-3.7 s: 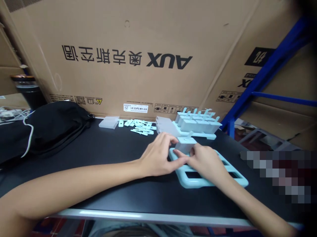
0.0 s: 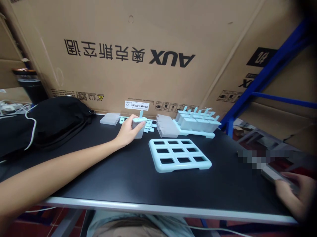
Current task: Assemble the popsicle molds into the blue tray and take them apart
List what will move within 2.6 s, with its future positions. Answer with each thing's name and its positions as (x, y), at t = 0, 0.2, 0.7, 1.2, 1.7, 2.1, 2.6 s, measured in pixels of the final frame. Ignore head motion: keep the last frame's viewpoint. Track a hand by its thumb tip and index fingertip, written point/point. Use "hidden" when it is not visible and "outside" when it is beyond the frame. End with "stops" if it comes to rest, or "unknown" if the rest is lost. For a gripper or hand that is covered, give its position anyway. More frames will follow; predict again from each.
translucent popsicle mold cup: (139, 129) (138, 129) (139, 128) (140, 126) (140, 128) (138, 124) (144, 116)
light blue popsicle stick: (141, 115) (141, 115) (148, 119) (155, 112) hidden hidden hidden
light blue mold lid: (140, 120) (139, 120) (144, 123) (144, 122) (147, 124) (152, 120) hidden
left hand: (144, 122)/(140, 124) (143, 122)/(139, 123) (145, 127)/(142, 125) (145, 126)/(142, 124) (146, 130)/(144, 127) (140, 116)/(134, 125) (137, 115)/(141, 118)

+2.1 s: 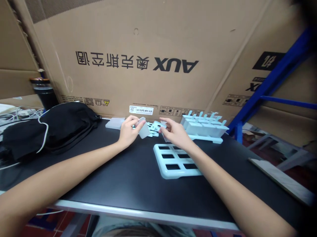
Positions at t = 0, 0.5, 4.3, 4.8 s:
translucent popsicle mold cup: (143, 129) (148, 121) (113, 128) (113, 128)
left hand: (145, 121)/(139, 130) (142, 120)/(145, 123) (157, 155)/(157, 155) (157, 154)/(157, 154)
right hand: (161, 128)/(158, 120) (155, 131)/(157, 115) (226, 171)/(225, 171) unknown

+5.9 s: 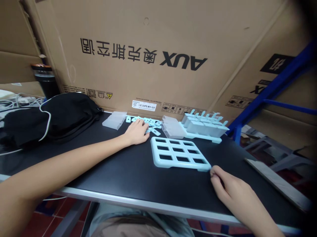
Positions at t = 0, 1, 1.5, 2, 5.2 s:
left hand: (149, 132)/(146, 130) (154, 132)/(152, 131) (158, 131)/(157, 127) (153, 131)/(150, 131) (152, 130)/(150, 130)

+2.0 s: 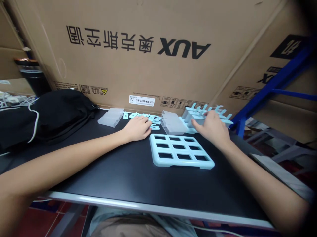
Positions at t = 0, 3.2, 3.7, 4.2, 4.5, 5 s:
translucent popsicle mold cup: hidden (222, 127) (205, 120) (192, 114) (165, 114) (159, 108)
light blue mold lid with stick: hidden (225, 120) (206, 112) (191, 106) (162, 115) hidden
left hand: (152, 128)/(149, 127) (151, 127)/(149, 126) (150, 126)/(150, 126) (151, 115)/(149, 113) (145, 112)/(143, 112) (146, 118)/(145, 120)

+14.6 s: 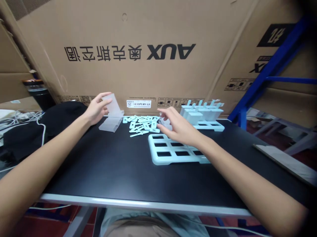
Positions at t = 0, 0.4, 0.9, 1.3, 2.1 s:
translucent popsicle mold cup: (112, 105) (98, 111) (129, 126) (131, 115) (113, 116)
left hand: (113, 101)/(111, 95) (102, 104)/(101, 106) (139, 120)/(129, 119) (130, 125)/(134, 110) (113, 121)/(112, 116)
right hand: (159, 126)/(157, 111) (165, 123)/(162, 118) (138, 139)/(133, 138) (146, 128)/(145, 126) (163, 122)/(166, 126)

